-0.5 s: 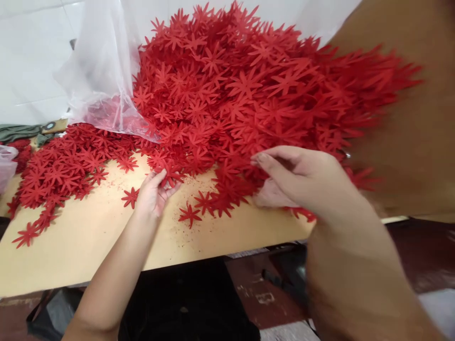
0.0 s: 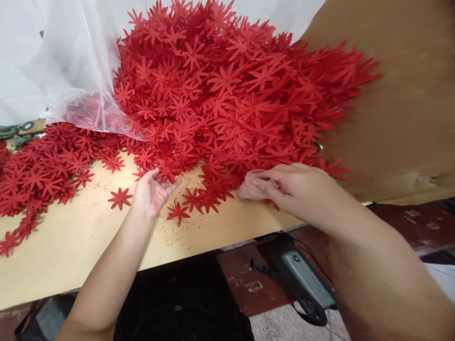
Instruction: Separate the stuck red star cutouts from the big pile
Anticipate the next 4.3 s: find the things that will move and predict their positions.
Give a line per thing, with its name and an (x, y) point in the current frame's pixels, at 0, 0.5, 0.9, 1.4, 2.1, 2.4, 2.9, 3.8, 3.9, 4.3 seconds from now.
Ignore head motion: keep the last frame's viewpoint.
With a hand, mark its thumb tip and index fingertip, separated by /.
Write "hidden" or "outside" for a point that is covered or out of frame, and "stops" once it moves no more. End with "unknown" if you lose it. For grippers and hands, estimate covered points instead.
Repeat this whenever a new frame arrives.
bunch of red star cutouts: (169, 170) (161, 178) (162, 176) (172, 168) (173, 170) (172, 167) (166, 172) (168, 171) (167, 170) (173, 173)
left hand: (160, 170)/(161, 167) (154, 169)/(156, 170) (167, 172)/(161, 175) (173, 176)/(168, 169) (168, 172)/(165, 178) (167, 171)/(165, 174) (168, 171)/(168, 175) (163, 169)/(163, 173) (166, 170)/(165, 177) (172, 175)/(170, 173)
right hand: (256, 181)/(249, 181) (157, 210)/(151, 201) (158, 177)/(161, 171) (174, 164)/(178, 162) (180, 161)/(184, 161) (182, 167)/(185, 158) (163, 177)/(171, 172) (174, 167)/(174, 165) (172, 170)/(175, 168) (174, 165)/(181, 167)

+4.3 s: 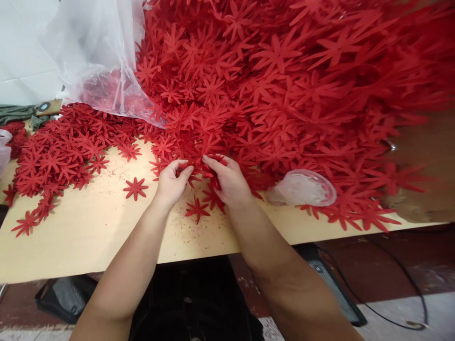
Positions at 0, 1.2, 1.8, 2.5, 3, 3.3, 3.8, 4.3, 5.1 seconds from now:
bunch of red star cutouts: (195, 165) (192, 165) (187, 162) (196, 170) (183, 164) (165, 158) (158, 151) (123, 152) (136, 154)
single red star cutout: (197, 209) (197, 209) (197, 209) (197, 209) (197, 209) (197, 209) (201, 179) (203, 178) hidden
left hand: (193, 167)/(191, 165) (198, 166)/(190, 154) (185, 160)/(180, 161) (203, 167)/(193, 166) (187, 156)/(178, 157) (168, 151)/(160, 153) (162, 148)/(150, 150) (120, 142)/(115, 147) (136, 151)/(126, 150)
right hand: (199, 156)/(204, 158) (197, 157)/(201, 162) (203, 151)/(206, 166) (192, 159)/(200, 170) (210, 149)/(216, 140) (204, 171)/(203, 163) (204, 184)/(193, 170) (144, 193)/(139, 184) (182, 154)/(180, 158)

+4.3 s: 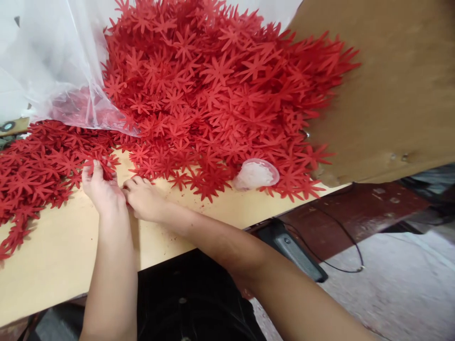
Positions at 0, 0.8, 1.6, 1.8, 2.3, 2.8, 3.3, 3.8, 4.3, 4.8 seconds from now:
bunch of red star cutouts: (102, 165) (115, 165) (130, 163) (143, 166) (153, 163) (156, 164) (151, 166) (153, 165) (146, 164) (156, 170)
left hand: (98, 156)/(93, 162) (115, 163)/(105, 163) (130, 154)/(127, 167) (148, 159)/(145, 169) (159, 159)/(152, 171) (164, 162)/(157, 164) (156, 162)/(152, 166) (153, 160)/(151, 160) (150, 161)/(143, 159) (161, 160)/(157, 168)
right hand: (128, 202)/(122, 195) (158, 160)/(157, 164) (131, 144)/(134, 152) (138, 162)/(146, 161) (152, 155)/(159, 162) (154, 161)/(165, 158) (174, 145)/(182, 146) (165, 153)/(161, 149) (172, 156)/(166, 153) (154, 166)/(157, 165)

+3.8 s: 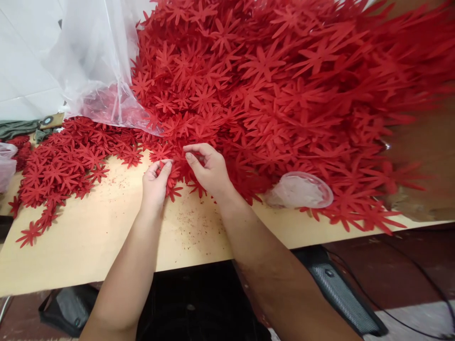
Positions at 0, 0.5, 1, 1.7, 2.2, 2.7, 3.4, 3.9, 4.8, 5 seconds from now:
left hand: (174, 161)/(171, 161) (171, 161)/(163, 159) (182, 162)/(177, 169) (184, 164)/(178, 167) (179, 164)/(173, 165) (184, 166)/(178, 169) (182, 167)/(177, 156) (179, 161)/(176, 173) (176, 159)/(174, 169) (185, 165)/(178, 164)
right hand: (188, 154)/(184, 150) (195, 158)/(188, 154) (175, 169)/(178, 167) (195, 144)/(202, 161) (188, 157)/(190, 164) (190, 152)/(187, 149) (192, 150)/(197, 148) (167, 176)/(172, 169) (170, 168)/(173, 166) (180, 159)/(182, 158)

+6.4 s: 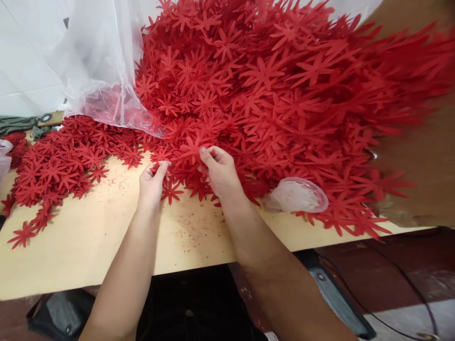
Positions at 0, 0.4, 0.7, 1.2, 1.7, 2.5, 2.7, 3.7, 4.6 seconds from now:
bunch of red star cutouts: (168, 166) (168, 165) (172, 162) (178, 167) (176, 162) (170, 166) (175, 168) (174, 168) (152, 165)
left hand: (172, 160)/(169, 164) (173, 163)/(168, 166) (174, 161)/(169, 164) (189, 169)/(180, 173) (181, 164)/(166, 158) (176, 160)/(171, 168) (183, 163)/(177, 168) (180, 169)/(179, 169) (155, 165)/(155, 168)
right hand: (197, 148)/(203, 161) (191, 154)/(197, 162) (196, 152)/(201, 151) (182, 162)/(185, 165) (199, 147)/(207, 164) (177, 163)/(181, 157) (173, 167)/(179, 166) (179, 161)/(186, 172) (192, 152)/(195, 163)

